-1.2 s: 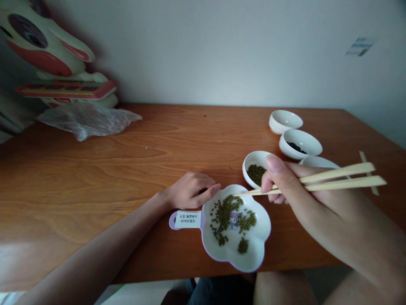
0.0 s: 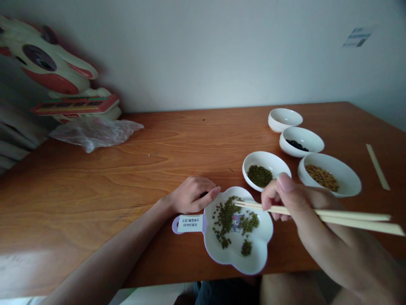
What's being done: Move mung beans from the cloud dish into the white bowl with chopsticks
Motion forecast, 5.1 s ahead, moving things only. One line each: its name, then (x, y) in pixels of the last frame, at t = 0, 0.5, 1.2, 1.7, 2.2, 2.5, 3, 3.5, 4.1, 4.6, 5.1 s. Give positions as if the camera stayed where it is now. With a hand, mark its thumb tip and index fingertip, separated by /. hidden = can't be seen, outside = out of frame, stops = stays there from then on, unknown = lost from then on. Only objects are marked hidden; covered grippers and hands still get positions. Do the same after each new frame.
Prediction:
pair of wooden chopsticks: (315, 214) (319, 218) (301, 212) (312, 217) (323, 215) (316, 216) (308, 216) (303, 215) (300, 214) (298, 210) (304, 214)
right hand: (276, 188)/(268, 210) (286, 188)/(277, 215) (271, 186)/(271, 217) (279, 187)/(275, 221) (290, 183)/(284, 215) (282, 185)/(278, 217) (279, 186)/(277, 217) (276, 183)/(272, 214) (275, 185)/(273, 217) (273, 180)/(272, 217) (278, 182)/(274, 218)

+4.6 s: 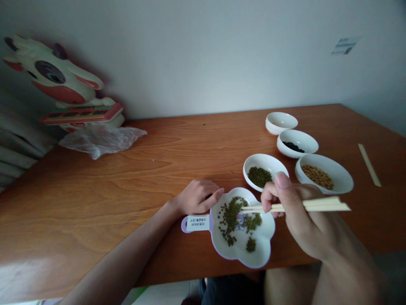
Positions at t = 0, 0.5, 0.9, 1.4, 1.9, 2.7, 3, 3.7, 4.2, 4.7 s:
pair of wooden chopsticks: (294, 206) (299, 209) (295, 205) (321, 217) (310, 208) stops
right hand: (272, 180)/(272, 214) (275, 182)/(274, 215) (271, 178)/(270, 211) (341, 178)/(306, 220) (291, 178)/(282, 215) (290, 179)/(282, 217) (288, 178)/(277, 213) (286, 178)/(279, 213) (286, 179)/(278, 213) (284, 180)/(277, 213)

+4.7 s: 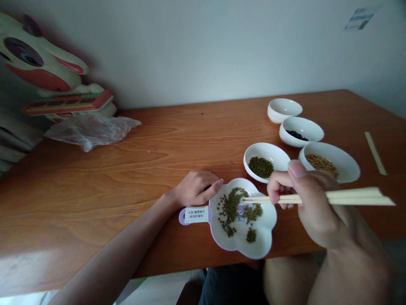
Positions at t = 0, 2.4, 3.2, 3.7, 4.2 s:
pair of wooden chopsticks: (316, 198) (281, 176) (298, 197) hidden hidden
right hand: (290, 169)/(280, 204) (243, 164)/(248, 187) (270, 175)/(268, 191) unknown

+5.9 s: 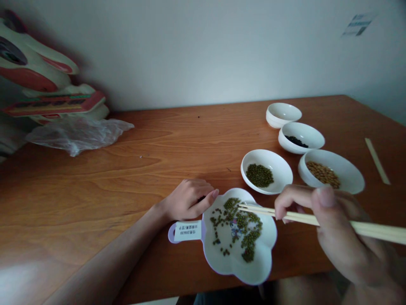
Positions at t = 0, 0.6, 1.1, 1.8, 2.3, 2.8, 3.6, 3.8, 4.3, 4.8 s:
pair of wooden chopsticks: (324, 221) (322, 218) (318, 217) (321, 219) (325, 221) (323, 220) (321, 218) (320, 219) (317, 217) (343, 200)
right hand: (311, 195)/(281, 219) (295, 193)/(276, 217) (292, 190)/(273, 217) (294, 188)/(274, 218) (365, 192)/(296, 224) unknown

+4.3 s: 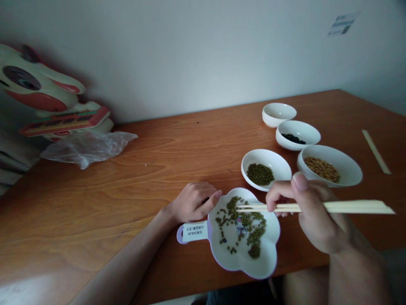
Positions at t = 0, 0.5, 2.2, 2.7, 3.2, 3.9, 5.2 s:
pair of wooden chopsticks: (313, 208) (337, 191) (312, 205) hidden hidden (313, 216) (285, 218)
left hand: (220, 197)/(210, 207) (220, 196)/(210, 208) (220, 197)/(209, 208) (220, 197)/(210, 207) (221, 197)/(211, 208) (198, 212)/(195, 217) (213, 211)/(213, 216)
right hand: (293, 181)/(276, 218) outside/(342, 190) (298, 177)/(274, 212) unknown

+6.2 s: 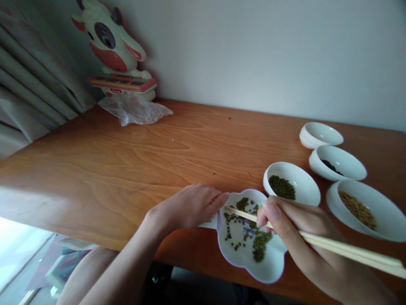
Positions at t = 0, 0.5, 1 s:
pair of wooden chopsticks: (311, 239) (307, 257) hidden
right hand: (269, 213)/(267, 231) (287, 254)/(274, 235) unknown

